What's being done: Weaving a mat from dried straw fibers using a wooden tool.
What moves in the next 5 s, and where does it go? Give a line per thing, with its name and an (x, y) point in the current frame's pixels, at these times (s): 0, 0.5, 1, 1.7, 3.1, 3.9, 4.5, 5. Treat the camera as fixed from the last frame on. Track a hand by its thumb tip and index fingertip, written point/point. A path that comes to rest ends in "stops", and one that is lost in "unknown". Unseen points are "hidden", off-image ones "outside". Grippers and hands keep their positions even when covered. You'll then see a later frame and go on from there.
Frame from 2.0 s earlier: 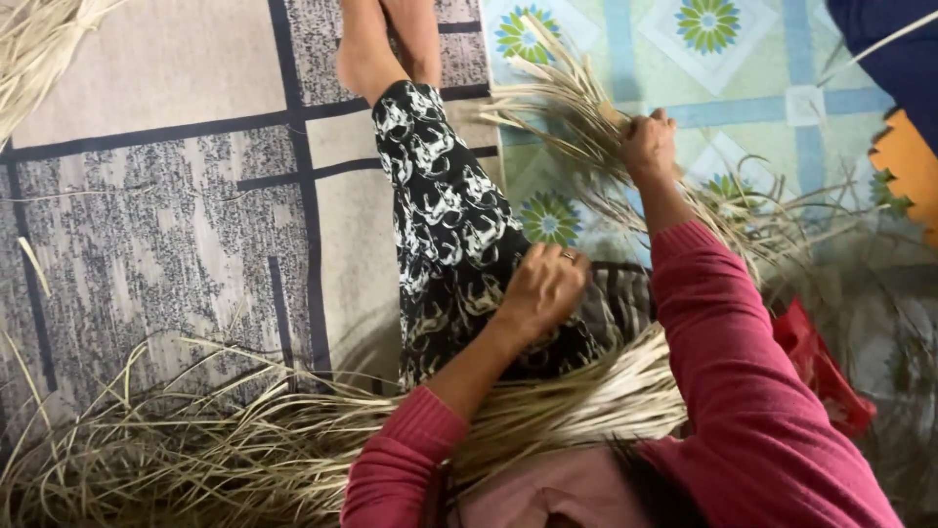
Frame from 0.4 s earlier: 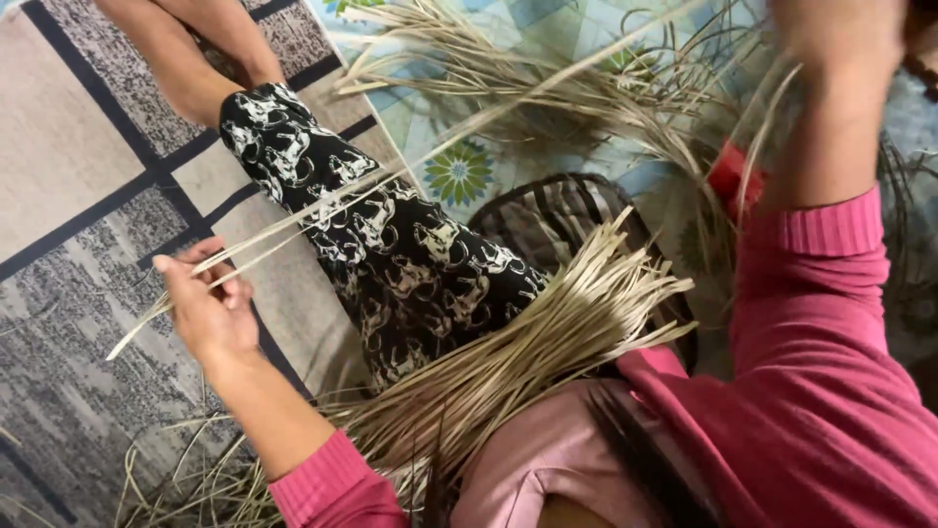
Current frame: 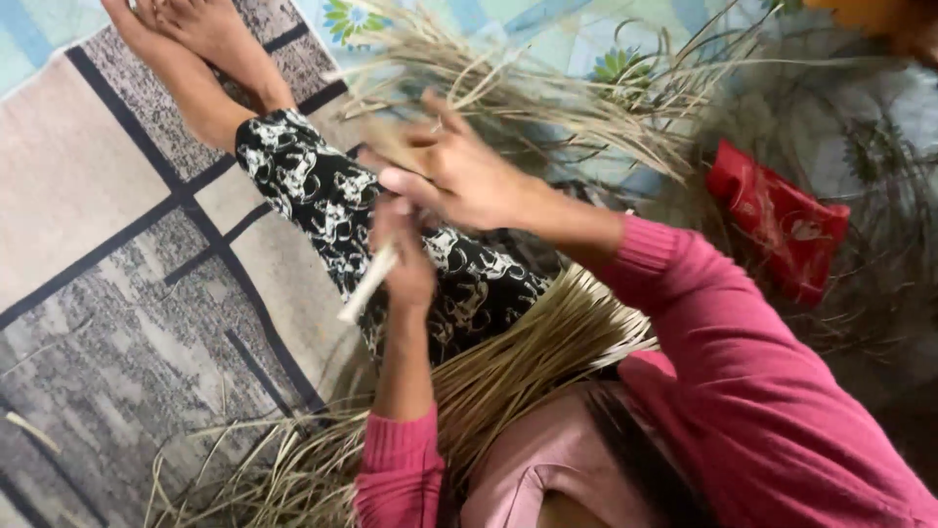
flat wooden scraper: (399, 150) (417, 176) (423, 185) (434, 191) (435, 200) (538, 85) (481, 125) (481, 161)
small bunch of straw strands: (381, 267) (377, 248) (388, 250) (446, 222) (447, 219) (451, 201) stops
left hand: (386, 204)/(409, 202) (346, 274)/(340, 258) (376, 287)/(368, 287) (446, 238)/(450, 230) (451, 229)/(452, 236) (442, 227)/(448, 240) (444, 228)/(452, 249) (444, 226)/(454, 246)
right hand: (392, 175)/(425, 190) (396, 186)/(432, 203) (411, 203)/(416, 231) (418, 208)/(458, 209) (419, 216)/(446, 218) (552, 26)/(501, 65) (484, 131)/(456, 89) (483, 137)/(442, 146)

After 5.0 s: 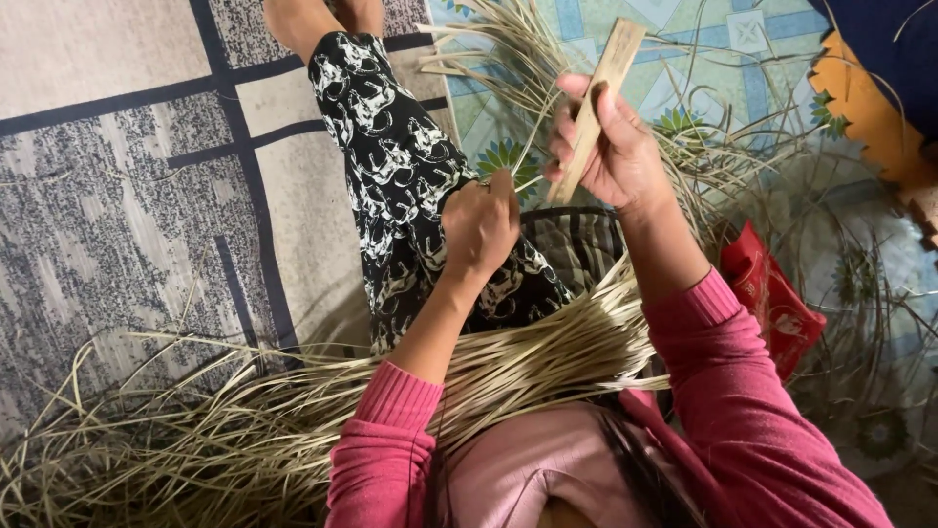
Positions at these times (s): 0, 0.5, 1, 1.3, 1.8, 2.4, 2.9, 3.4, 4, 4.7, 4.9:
flat wooden scraper: (594, 113) (534, 158) (517, 147) (550, 113) (591, 137) (585, 106) (633, 116) (540, 183) (559, 191) outside (708, 59)
small bunch of straw strands: (525, 161) (519, 178) (526, 171) (534, 177) (536, 157) (547, 184) (528, 185) (522, 208) (552, 184) (565, 185) (489, 219)
left hand: (507, 178)/(511, 200) (522, 178)/(516, 197) (518, 188)/(513, 188) (529, 199)/(522, 210) (513, 184)/(518, 179) (527, 208)/(522, 226) (502, 221)/(508, 228) (515, 221)/(511, 233) (530, 222)/(523, 213) (510, 276)/(521, 281) (478, 249)/(491, 254)
right hand: (604, 89)/(563, 83) (509, 172)/(521, 167) (499, 153)/(525, 168) (538, 115)/(565, 137) (586, 148)/(577, 111) (565, 97)/(570, 98) (625, 74)/(603, 91) (516, 191)/(545, 206) (543, 197)/(566, 195) outside/(701, 12) (776, 2)/outside

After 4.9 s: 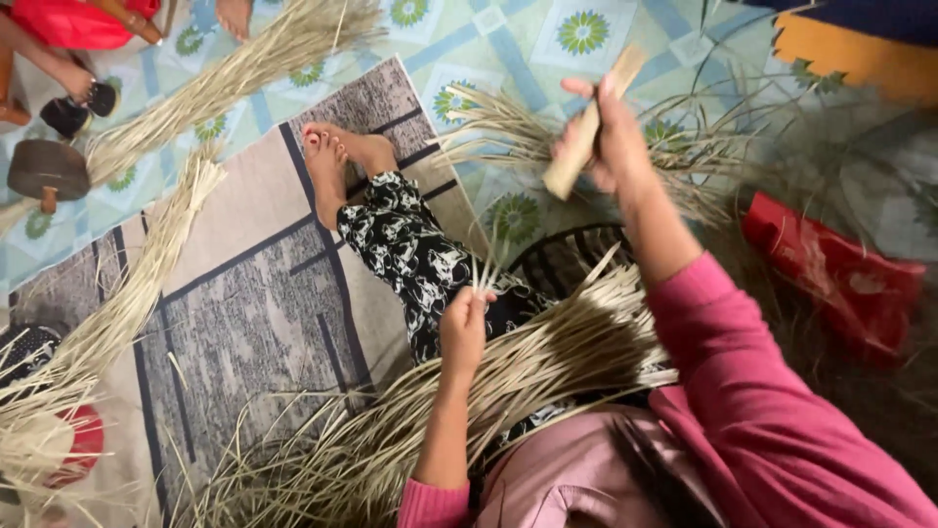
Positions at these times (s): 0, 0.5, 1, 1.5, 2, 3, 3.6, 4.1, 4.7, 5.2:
flat wooden scraper: (592, 123) (525, 187) (531, 228) (516, 228) (517, 217) (517, 222) (501, 227) (516, 217) (503, 255) (463, 275)
small bunch of straw strands: (485, 271) (483, 261) (484, 262) (482, 266) (482, 269) (486, 267) (474, 263) (481, 256) (474, 249) (485, 265)
left hand: (480, 294)/(494, 297) (481, 290)/(494, 296) (483, 294)/(491, 298) (481, 295)/(489, 299) (484, 296)/(490, 301) (485, 295)/(490, 298) (469, 294)/(484, 296) (481, 284)/(491, 289) (477, 273)/(495, 274) (478, 296)/(484, 285)
right hand: (612, 78)/(565, 85) (538, 170)/(500, 173) (554, 245)/(492, 215) (542, 235)/(499, 222) (539, 222)/(500, 213) (546, 219)/(493, 242) (520, 240)/(484, 233) (536, 226)/(494, 220) (525, 251)/(500, 267) (481, 289)/(477, 290)

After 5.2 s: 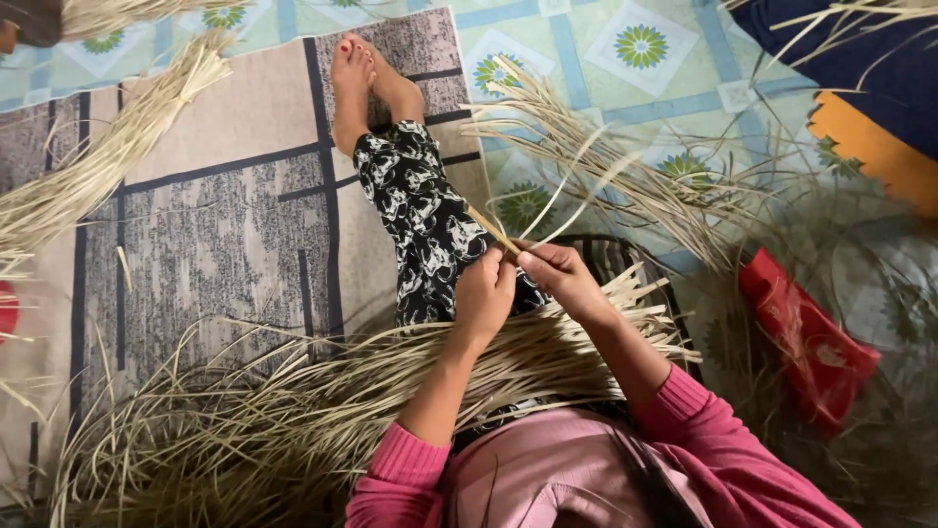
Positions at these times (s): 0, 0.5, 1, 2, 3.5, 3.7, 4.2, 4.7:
flat wooden scraper: (503, 239) (583, 151) (540, 249) (556, 155) (603, 156) (601, 277) (657, 209) (560, 199)
small bunch of straw strands: (525, 235) (544, 233) (524, 238) (526, 246) (469, 222) (514, 241) (487, 221) (495, 202)
left hand: (510, 264)/(516, 256) (517, 284)/(530, 295) (509, 252)/(527, 261) (491, 316)/(508, 326) (455, 271)/(470, 286) (493, 289)/(501, 301) (484, 261)/(493, 265) (491, 236)/(511, 230)
right hand: (519, 257)/(512, 258) (590, 170)/(589, 166) (559, 240)/(550, 257) (558, 172)/(562, 158) (605, 191)/(606, 197) (594, 286)/(592, 286) (669, 241)/(668, 227) (577, 205)/(532, 211)

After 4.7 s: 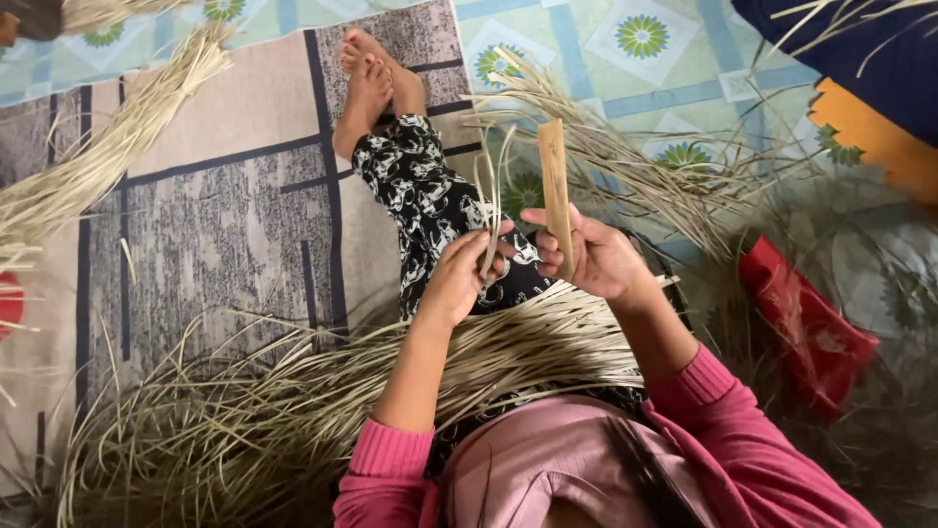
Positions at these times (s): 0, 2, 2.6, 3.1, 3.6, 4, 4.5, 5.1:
flat wooden scraper: (557, 199) (627, 76) (482, 228) (624, 86) (487, 219) (478, 223) (480, 203) (590, 99)
small bunch of straw strands: (492, 202) (482, 196) (528, 217) (548, 190) (497, 206) (491, 215) (509, 199) (533, 216)
left hand: (489, 237)/(508, 231) (473, 236)/(477, 240) (499, 251)/(498, 242) (491, 273)/(494, 273) (482, 239)/(480, 243) (482, 239)/(478, 241) (482, 242)/(484, 251) (477, 297)/(476, 311)
right hand: (575, 205)/(530, 211) (628, 98)/(614, 104) (496, 239)/(490, 230) (626, 100)/(622, 106) (508, 228)/(494, 235) (497, 235)/(483, 229) (496, 218)/(489, 204) (599, 121)/(597, 101)

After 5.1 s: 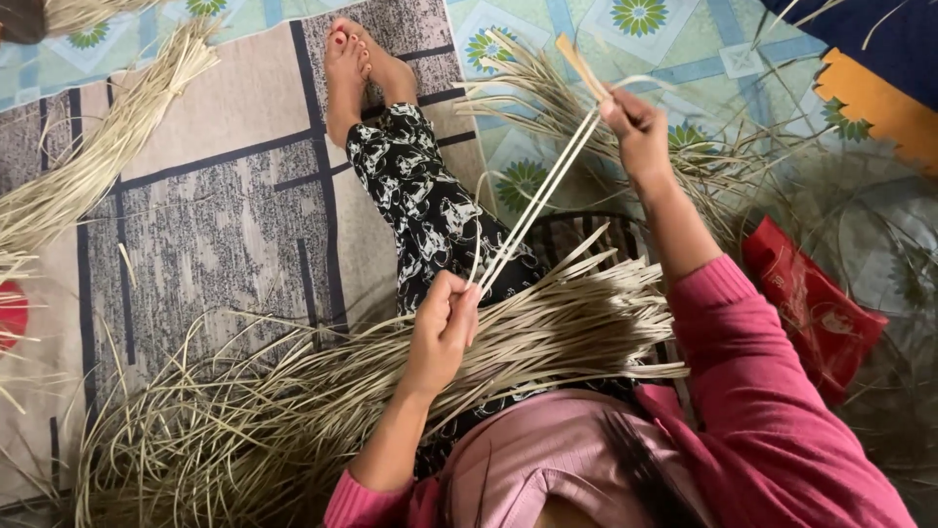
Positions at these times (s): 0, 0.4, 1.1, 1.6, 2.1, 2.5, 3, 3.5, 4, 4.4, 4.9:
flat wooden scraper: (592, 82) (514, 211) (459, 247) (481, 214) (473, 224) (527, 158) (582, 126) (488, 230) (472, 234) (561, 143) (542, 259)
small bunch of straw strands: (533, 208) (486, 204) (470, 202) (503, 206) (511, 213) (518, 225) (500, 196) (505, 212) (515, 219) (537, 227) (509, 220)
left hand: (476, 293)/(476, 308) (473, 225)/(482, 237) (473, 230)/(475, 238) (484, 252)/(499, 253) (489, 251)/(497, 254) (501, 277)/(504, 288) (479, 248)/(489, 258) (488, 245)/(491, 252) (490, 260)/(483, 255) (499, 301)/(504, 306) (495, 272)/(492, 285)
right hand: (602, 106)/(599, 85) (541, 213)/(518, 226) (498, 262)/(477, 215) (508, 234)/(502, 241) (492, 243)/(486, 227) (538, 175)/(535, 168) (607, 155)/(602, 175) (520, 249)/(492, 244) (493, 248)/(482, 233) (576, 163)/(576, 167) (563, 279)/(505, 235)

